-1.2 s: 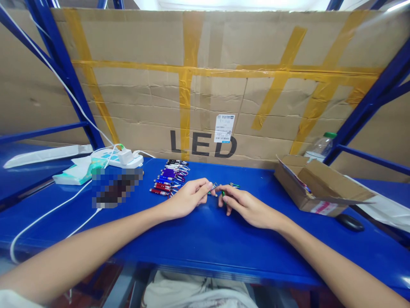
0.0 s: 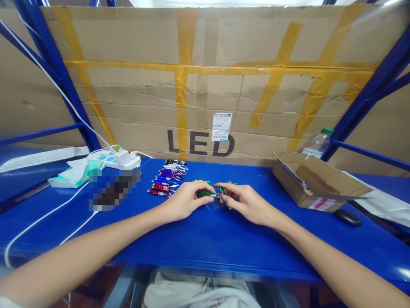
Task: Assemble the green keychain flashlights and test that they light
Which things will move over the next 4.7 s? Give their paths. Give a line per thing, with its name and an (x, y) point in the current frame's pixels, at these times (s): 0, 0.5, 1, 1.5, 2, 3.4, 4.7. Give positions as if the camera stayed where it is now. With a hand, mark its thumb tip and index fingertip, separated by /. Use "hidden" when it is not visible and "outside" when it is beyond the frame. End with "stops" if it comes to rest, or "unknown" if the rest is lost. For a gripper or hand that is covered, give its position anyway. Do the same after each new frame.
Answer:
green keychain flashlight: (205, 194) (211, 198) (209, 191) (207, 198) (203, 190) (207, 208) (207, 208)
green carabiner clip: (222, 192) (220, 194) (219, 194) (224, 199) (216, 199) (219, 216) (219, 216)
left hand: (215, 198)/(215, 196) (218, 200)/(220, 200) (214, 191)/(216, 194) (216, 202)/(218, 201) (211, 190)/(209, 192) (207, 194)/(207, 192) (210, 198)/(212, 195)
right hand: (221, 197)/(211, 188) (221, 197)/(212, 195) (220, 199)/(211, 194) (224, 187)/(218, 186) (222, 193)/(222, 203) (223, 199)/(217, 198) (221, 196)/(218, 194)

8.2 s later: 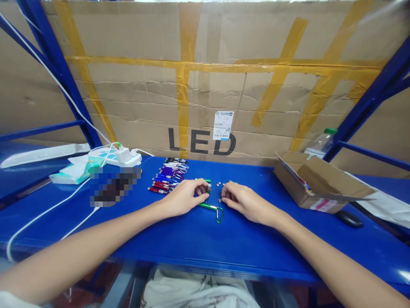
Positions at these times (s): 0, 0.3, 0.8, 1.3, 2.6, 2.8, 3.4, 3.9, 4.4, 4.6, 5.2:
flashlight end cap with ring: hidden hidden hidden hidden hidden hidden hidden hidden (229, 184) (229, 185) (219, 192)
silver button battery: (220, 200) (220, 200) (220, 200) (220, 200) (220, 200) (211, 200) (217, 196) (215, 191) hidden hidden hidden
right hand: (223, 198)/(224, 200) (221, 199)/(222, 202) (219, 201)/(220, 203) (218, 201)/(219, 203) (219, 193)/(215, 194) (217, 202)/(208, 202) (218, 197)/(218, 200) (219, 191)/(213, 192) (231, 179)/(228, 180) (230, 189)/(232, 191) (222, 187)/(223, 191)

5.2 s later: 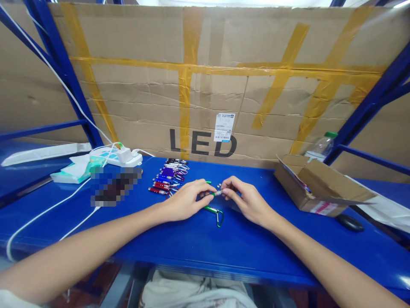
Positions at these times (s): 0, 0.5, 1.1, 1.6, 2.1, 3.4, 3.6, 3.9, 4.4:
green keychain flashlight: (211, 194) (214, 194) (215, 193) (216, 194) (215, 198) (214, 192) (208, 191) (214, 195) (203, 182)
flashlight end cap with ring: (219, 193) (220, 194) (220, 195) (221, 196) (220, 198) (218, 191) (218, 192) (219, 195) (212, 182)
left hand: (214, 196)/(218, 194) (218, 186)/(212, 204) (213, 197)/(218, 191) (211, 200)/(221, 199) (211, 201)/(209, 206) (214, 195)/(213, 195) (215, 194)/(211, 192) (213, 198)/(211, 199) (211, 185)/(213, 183)
right hand: (223, 188)/(223, 192) (226, 196)/(218, 196) (220, 193)/(224, 199) (222, 195)/(226, 199) (220, 197)/(225, 202) (218, 188)/(221, 195) (219, 194)/(220, 200) (217, 192)/(222, 202) (234, 184)/(236, 189)

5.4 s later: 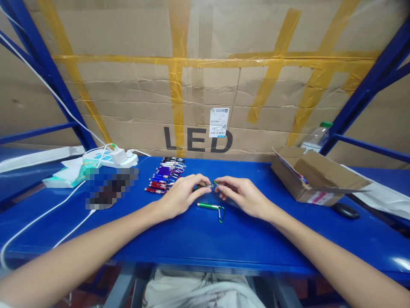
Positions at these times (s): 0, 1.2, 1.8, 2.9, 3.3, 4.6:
green keychain flashlight: (208, 186) (206, 186) (200, 182) (204, 199) (205, 203) (205, 203)
green carabiner clip: (215, 185) (215, 185) (217, 183) (216, 203) stops
flashlight end cap with ring: (212, 186) (213, 187) (211, 181) (213, 201) stops
left hand: (211, 189)/(210, 186) (213, 193)/(213, 190) (208, 185)/(209, 181) (212, 202)/(215, 199) (205, 187)/(214, 184) (211, 190)/(208, 186)
right hand: (219, 188)/(213, 186) (219, 189)/(213, 183) (224, 180)/(220, 180) (226, 185)/(213, 179) (225, 186)/(213, 183) (221, 183)/(221, 184)

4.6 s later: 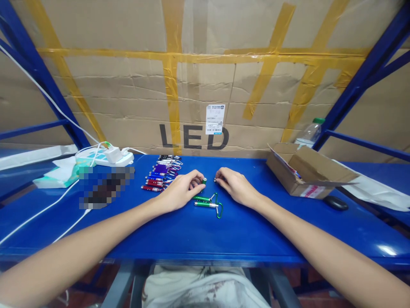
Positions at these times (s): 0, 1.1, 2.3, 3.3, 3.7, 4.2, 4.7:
green flashlight barrel: (202, 180) (203, 182) (202, 181) (204, 182) stops
left hand: (207, 186)/(205, 183) (208, 187)/(206, 184) (205, 186)/(204, 183) (206, 188)/(206, 185) (206, 190)/(207, 185) (209, 193)/(209, 191) (206, 189)/(208, 186)
right hand: (218, 179)/(217, 180) (217, 177)/(216, 179) (217, 189)/(213, 189) (215, 182)/(217, 182) (214, 182)/(211, 178) (210, 184)/(208, 185) (217, 178)/(217, 182)

